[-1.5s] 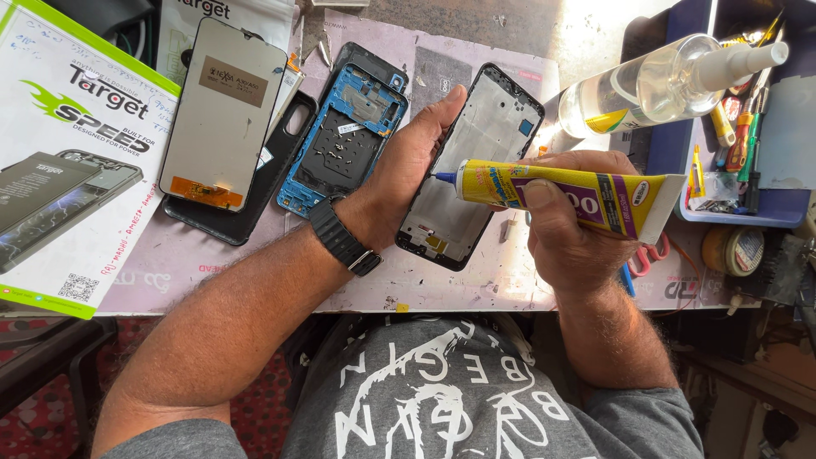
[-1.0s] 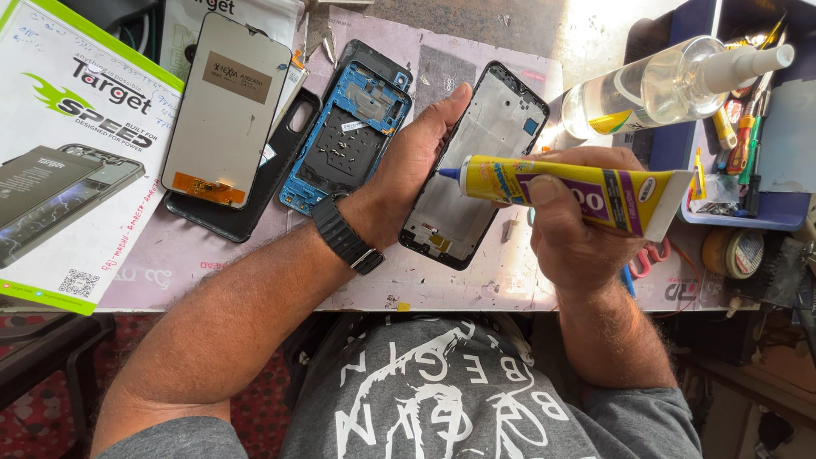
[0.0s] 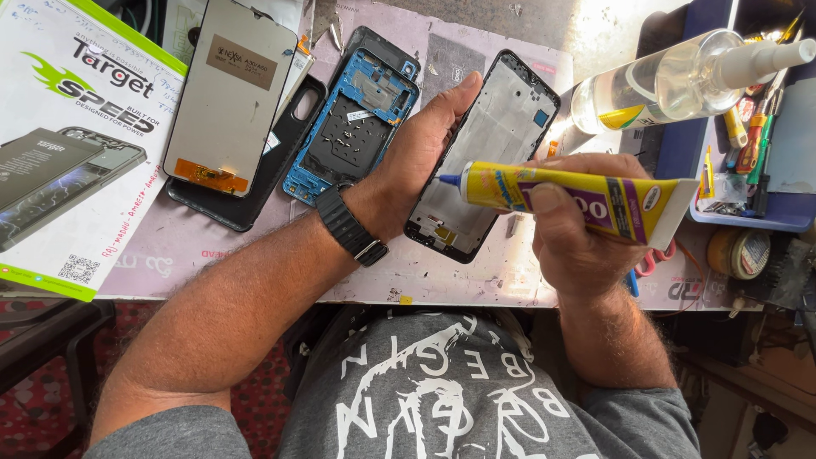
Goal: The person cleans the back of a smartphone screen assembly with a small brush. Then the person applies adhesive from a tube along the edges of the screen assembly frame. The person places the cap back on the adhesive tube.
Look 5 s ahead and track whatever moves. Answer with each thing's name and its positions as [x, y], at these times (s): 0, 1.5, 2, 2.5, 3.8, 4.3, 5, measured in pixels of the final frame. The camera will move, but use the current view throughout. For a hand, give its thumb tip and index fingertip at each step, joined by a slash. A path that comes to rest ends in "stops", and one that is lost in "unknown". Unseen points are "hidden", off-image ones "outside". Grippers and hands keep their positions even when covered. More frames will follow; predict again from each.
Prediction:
yellow adhesive tube: [576, 199] [565, 209] [559, 222] [559, 220] [553, 226] [560, 220] [594, 171]
right hand: [544, 190]/[564, 177] [536, 200]/[551, 188] [529, 207]/[545, 196] [532, 210]/[547, 195] [522, 215]/[533, 202] [533, 205]/[549, 194] [576, 160]/[588, 147]

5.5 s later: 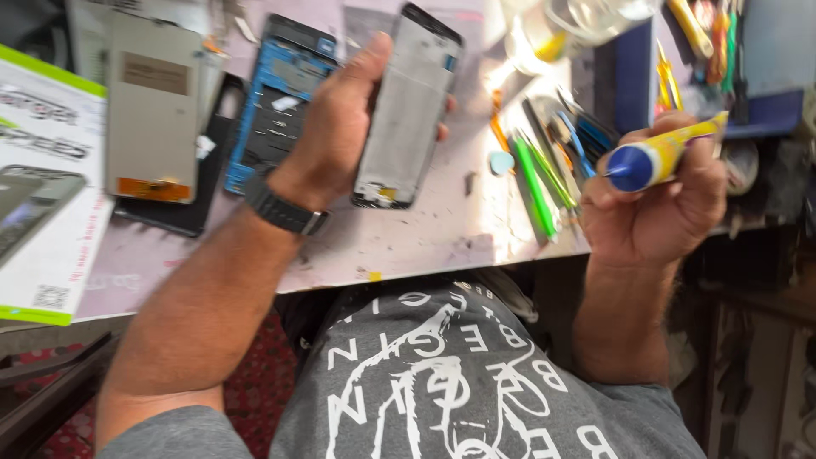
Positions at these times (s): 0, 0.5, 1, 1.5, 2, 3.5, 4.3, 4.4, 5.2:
black and silver phone frame: [408, 108] [448, 202] [448, 219] stops
yellow adhesive tube: [663, 153] [625, 202] [633, 221] [632, 226] [548, 202] [511, 205] stops
small white tube cap: [469, 182] [469, 182] [469, 182] [474, 214] [480, 260] [473, 258] [472, 260] [472, 259] [485, 280]
left hand: [375, 36]/[441, 70] [363, 87]/[384, 109] [436, 189]/[395, 163] [454, 189]/[448, 190] [469, 268]/[472, 254] [472, 261]/[466, 244] [471, 264]/[465, 245] [472, 265]/[464, 246] [483, 285]/[476, 269]
right hand: [713, 149]/[667, 143] [652, 197]/[628, 199] [657, 221]/[634, 204] [634, 231]/[618, 205] [564, 214]/[539, 180] [537, 208]/[499, 183] stops

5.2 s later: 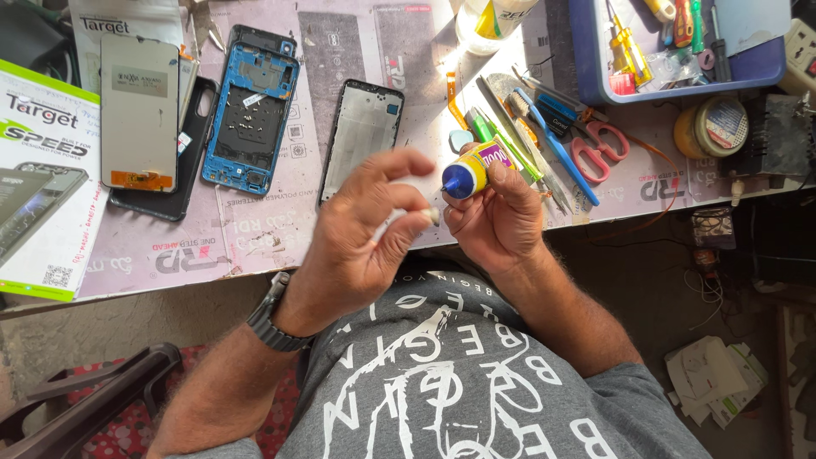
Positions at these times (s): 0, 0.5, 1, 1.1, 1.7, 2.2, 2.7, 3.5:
yellow adhesive tube: [477, 168] [417, 153] [430, 173] [432, 168] [443, 173] [443, 201] [439, 204] [440, 207]
small white tube cap: [433, 215] [456, 206] [457, 220] [459, 217] [435, 214] [407, 193] [406, 196] [404, 202]
left hand: [429, 218]/[425, 207] [451, 213]/[448, 188] [454, 225]/[452, 208] [454, 226]/[451, 209] [431, 208]/[428, 198] [399, 192]/[402, 182] [397, 195]/[401, 190] [399, 202]/[397, 199]
right hand: [502, 168]/[468, 152] [437, 193]/[425, 174] [420, 197]/[435, 151] [419, 210]/[436, 154] [418, 206]/[434, 165] [418, 223]/[427, 181] stops

